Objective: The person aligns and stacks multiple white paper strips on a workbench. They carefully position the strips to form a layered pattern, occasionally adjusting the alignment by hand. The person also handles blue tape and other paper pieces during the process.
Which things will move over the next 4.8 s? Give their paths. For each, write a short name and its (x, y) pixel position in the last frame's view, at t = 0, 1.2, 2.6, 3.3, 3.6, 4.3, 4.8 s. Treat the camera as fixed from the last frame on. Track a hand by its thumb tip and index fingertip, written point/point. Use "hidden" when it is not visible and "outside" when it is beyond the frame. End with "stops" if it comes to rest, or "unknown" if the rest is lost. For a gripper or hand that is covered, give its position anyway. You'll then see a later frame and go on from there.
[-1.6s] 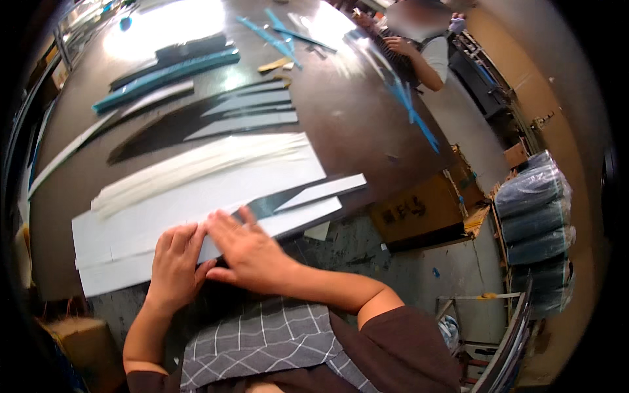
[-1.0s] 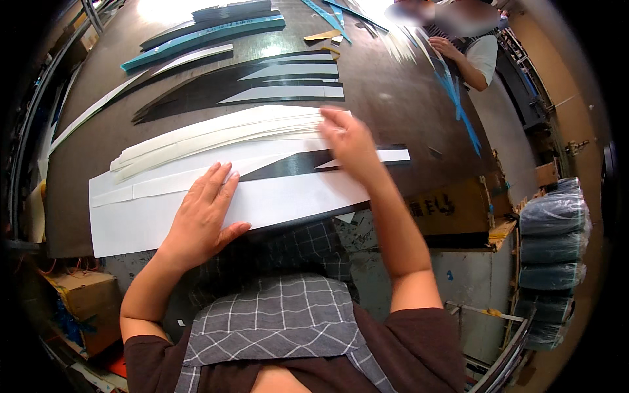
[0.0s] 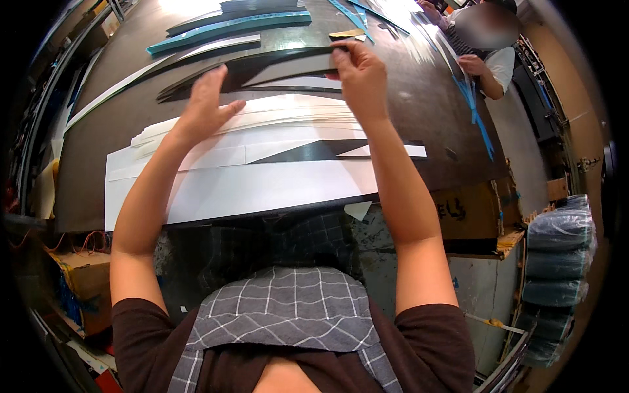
black pointed strip with pale inlay: (270, 67) (310, 186) (274, 194) stops
white paper strip: hidden (248, 110) (228, 150) (238, 177) (237, 190) stops
left hand: (237, 101)/(225, 70) (292, 212)/(300, 187) (183, 160)/(196, 151) (216, 198)/(220, 160) (212, 206)/(212, 177) (212, 199)/(204, 189) (210, 192)/(204, 183)
right hand: (336, 51)/(332, 47) (312, 102)/(311, 95) (280, 157)/(280, 124) (279, 172)/(279, 156) (278, 183)/(283, 167) (268, 183)/(279, 172) (268, 183)/(277, 172)

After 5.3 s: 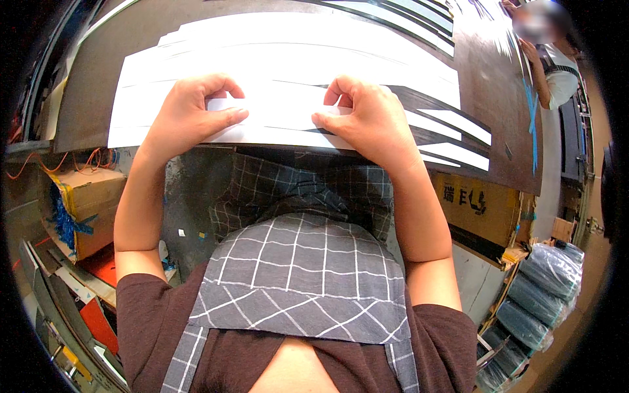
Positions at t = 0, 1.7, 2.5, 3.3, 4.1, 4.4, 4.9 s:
black pointed strip with pale inlay: (332, 132) (332, 132) (332, 132) (389, 136) (394, 96) (389, 83) (392, 84)
white paper strip: (275, 115) (283, 119) (253, 112) (281, 107) (289, 73) (283, 64) (265, 63)
left hand: (243, 112)/(237, 102) (253, 135)/(289, 124) (274, 165)/(269, 122) (271, 129)/(275, 96) (269, 85)/(277, 60) (262, 77)/(264, 57) (280, 15)/outside
right hand: (316, 116)/(335, 105) (290, 167)/(300, 115) (338, 158)/(370, 119) (439, 150)/(448, 138) (451, 128)/(454, 104) (444, 108)/(446, 89) (440, 18)/(429, 21)

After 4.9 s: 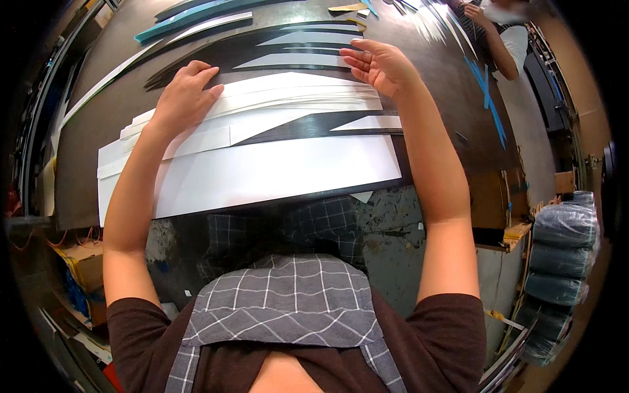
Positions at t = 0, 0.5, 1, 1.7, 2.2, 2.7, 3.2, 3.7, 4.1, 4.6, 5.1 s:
black pointed strip with pale inlay: (265, 61) (271, 56) (265, 41) (283, 60) (279, 40) (290, 171) (317, 169) (270, 175) stops
white paper strip: hidden hidden hidden hidden hidden (234, 92) (242, 86) (224, 128) (216, 155) (217, 169) (220, 171)
left hand: (218, 88)/(213, 70) (224, 86)/(218, 67) (221, 67)/(219, 36) (236, 67)/(242, 55) (225, 48)/(232, 19) (272, 183)/(278, 166) (308, 201)/(319, 178) (186, 132)/(197, 108) (169, 173)/(184, 142) (179, 179)/(178, 162) (183, 177)/(179, 171)
right hand: (354, 40)/(350, 45) (344, 44)/(344, 44) (361, 27)/(357, 28) (360, 57)/(371, 40) (391, 43)/(390, 29) (368, 128)/(371, 112) (320, 76)/(323, 68) (271, 125)/(274, 120) (258, 148)/(252, 131) (263, 161)/(261, 146) (252, 162)/(264, 153)

